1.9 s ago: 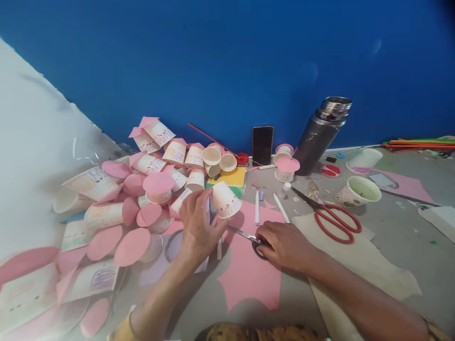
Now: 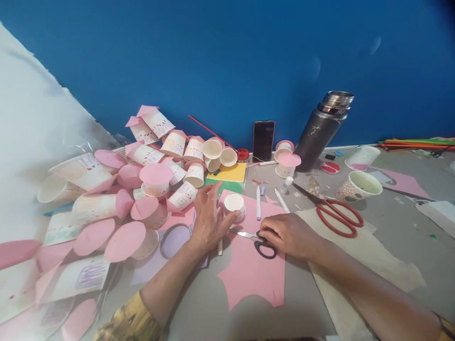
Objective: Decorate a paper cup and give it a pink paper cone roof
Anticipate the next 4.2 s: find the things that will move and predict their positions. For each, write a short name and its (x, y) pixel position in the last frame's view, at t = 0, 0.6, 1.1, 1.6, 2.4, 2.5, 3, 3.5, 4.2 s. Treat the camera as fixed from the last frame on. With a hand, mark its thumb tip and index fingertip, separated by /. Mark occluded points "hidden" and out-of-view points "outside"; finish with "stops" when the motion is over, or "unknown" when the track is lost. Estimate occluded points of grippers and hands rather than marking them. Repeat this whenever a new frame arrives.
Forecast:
small decorated white paper cup: (234, 207) (230, 203) (236, 201) (235, 201) (227, 204) (227, 204) (227, 201) (236, 201) (219, 171)
left hand: (236, 210)/(222, 183) (214, 194)/(221, 187) (230, 205)/(230, 186) (224, 198)/(222, 186) (181, 189)/(185, 184) (154, 186)/(158, 183) (222, 217)/(217, 190) (235, 203)/(235, 194) (223, 231)/(227, 226)
right hand: (261, 230)/(266, 239) (261, 230)/(266, 239) (262, 240)/(261, 243) (292, 192)/(294, 201) (290, 187)/(294, 196) (289, 189)/(293, 198) (272, 209)/(273, 215) (285, 221)/(284, 230) (268, 249)/(270, 245)

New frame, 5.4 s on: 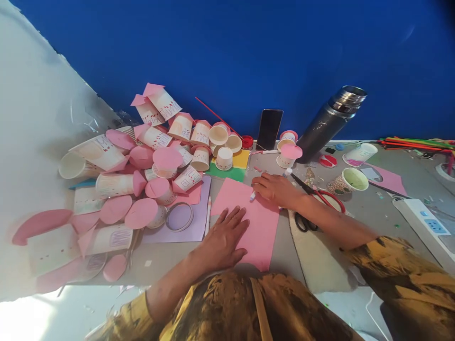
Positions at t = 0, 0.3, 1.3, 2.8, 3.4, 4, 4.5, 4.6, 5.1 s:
pink paper sheet with scalloped cutouts: (247, 223) (252, 223) (252, 227) (256, 226) stops
white marker with purple end: (254, 194) (284, 176) (270, 196) (271, 197) (270, 199) (267, 204) (266, 199) (269, 195) (270, 189)
white marker with orange tip: (222, 215) (222, 215) (222, 215) (222, 215) (222, 215) (222, 215) (202, 194) (207, 198) (254, 215)
left hand: (242, 251)/(249, 225) (243, 245)/(253, 230) (257, 262)/(271, 237) (209, 190)/(214, 188) (200, 197)/(199, 199) (225, 221)/(226, 221) (192, 206)/(194, 205) (195, 211)/(196, 211) (244, 231)/(246, 226)
right hand: (260, 190)/(256, 192) (279, 175)/(278, 173) (267, 202)/(258, 196) (274, 204)/(262, 198) (272, 205)/(261, 199) (275, 209)/(257, 203) (274, 206)/(259, 199) (278, 204)/(261, 194) (261, 215)/(251, 208)

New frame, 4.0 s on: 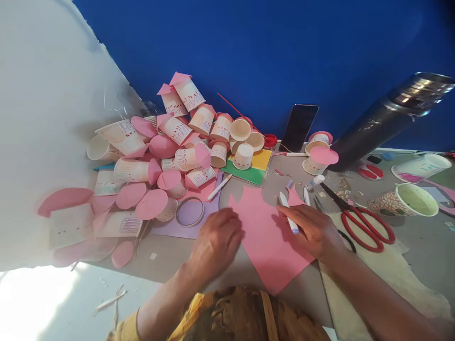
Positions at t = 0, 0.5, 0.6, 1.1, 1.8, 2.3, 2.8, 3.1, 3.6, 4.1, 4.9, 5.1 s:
white marker with purple end: (289, 213) (287, 206) (291, 202) (292, 197) stops
white marker with orange tip: (220, 188) (215, 191) (220, 196) (273, 223) (310, 211) (308, 214) (308, 209) (303, 211) (284, 218) (280, 215) stops
metal ring: (190, 211) (190, 211) (190, 211) (190, 211) (190, 212) (191, 213) (211, 210) (255, 216) (255, 215) (251, 210) stops
left hand: (237, 225)/(238, 225) (203, 202)/(205, 202) (206, 209)/(206, 209) (258, 240)/(261, 235) (247, 153)/(245, 147) (189, 212)/(190, 208) (214, 221)/(217, 227) (253, 228)/(257, 233) (253, 241)/(262, 240) (249, 237)/(258, 228) stops
right hand: (298, 220)/(276, 210) (296, 217)/(278, 205) (301, 215)/(281, 200) (281, 224)/(269, 215) (299, 207)/(296, 203) (298, 212)/(297, 210) (296, 208)/(295, 205) (292, 213)/(285, 204) (292, 228)/(270, 217) (295, 228)/(267, 211) (295, 222)/(269, 213) (295, 222)/(268, 212)

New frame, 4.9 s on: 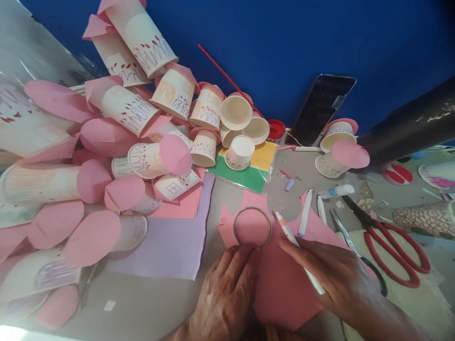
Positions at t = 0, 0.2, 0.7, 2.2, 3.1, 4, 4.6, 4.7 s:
white marker with orange tip: (299, 252) (299, 253) (299, 250) (232, 197) (302, 265) (276, 295) (340, 280) (341, 287)
metal ring: (252, 228) (252, 228) (252, 227) (252, 227) (253, 229) (254, 242) (256, 235) (257, 237)
left hand: (247, 272)/(259, 253) (245, 273)/(259, 253) (247, 272)/(260, 253) (252, 274)/(259, 254) (248, 272)/(260, 250) (240, 270)/(256, 240) (240, 266)/(259, 246) (240, 266)/(258, 247)
right hand: (315, 256)/(279, 243) (314, 256)/(277, 243) (311, 256)/(278, 242) (226, 193)/(231, 201) (293, 258)/(288, 263) (270, 290)/(263, 290) (334, 276)/(326, 273) (335, 283)/(327, 277)

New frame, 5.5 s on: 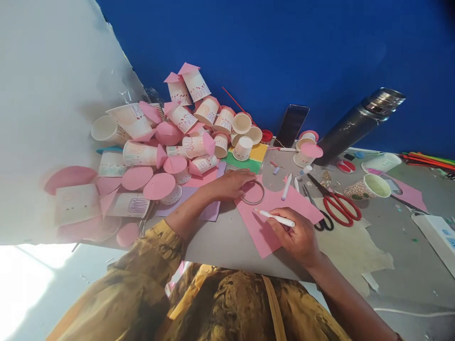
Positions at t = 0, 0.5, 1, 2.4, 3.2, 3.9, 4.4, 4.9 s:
pink paper sheet with scalloped cutouts: (272, 213) (272, 213) (272, 213) (272, 213) (272, 213) (272, 215) (269, 200) (243, 181)
white marker with orange tip: (275, 218) (252, 219) (252, 218) (300, 210) (223, 196) stops
metal ring: (252, 192) (252, 193) (252, 193) (231, 203) (195, 193) stops
left hand: (239, 192)/(258, 183) (239, 194)/(254, 185) (240, 194)/(252, 187) (229, 211)/(239, 184) (226, 221)/(229, 214) (232, 211)/(230, 202) (256, 201)/(249, 197) (230, 174)/(227, 176)
right hand: (271, 216)/(269, 217) (249, 219)/(244, 217) (249, 217)/(245, 218) (294, 208)/(289, 203) (288, 199)/(284, 194) (261, 194)/(259, 186) (273, 180)/(270, 177) (315, 221)/(320, 224)

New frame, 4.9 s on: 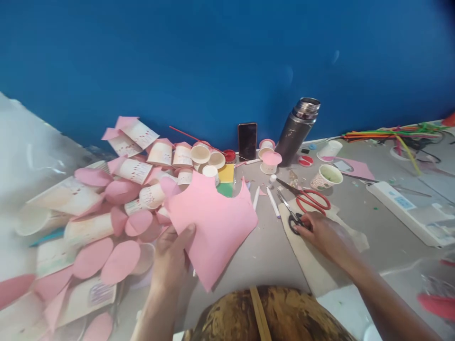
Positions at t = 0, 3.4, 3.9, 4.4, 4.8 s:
black-handled scissors: (291, 214) hidden hidden hidden (258, 216)
pink paper sheet with scalloped cutouts: (212, 223) (228, 245) (230, 249) (226, 249) (224, 248)
left hand: (196, 223)/(197, 220) (202, 219)/(205, 224) (202, 220)/(205, 226) (199, 224)/(199, 230) (199, 222)/(196, 232)

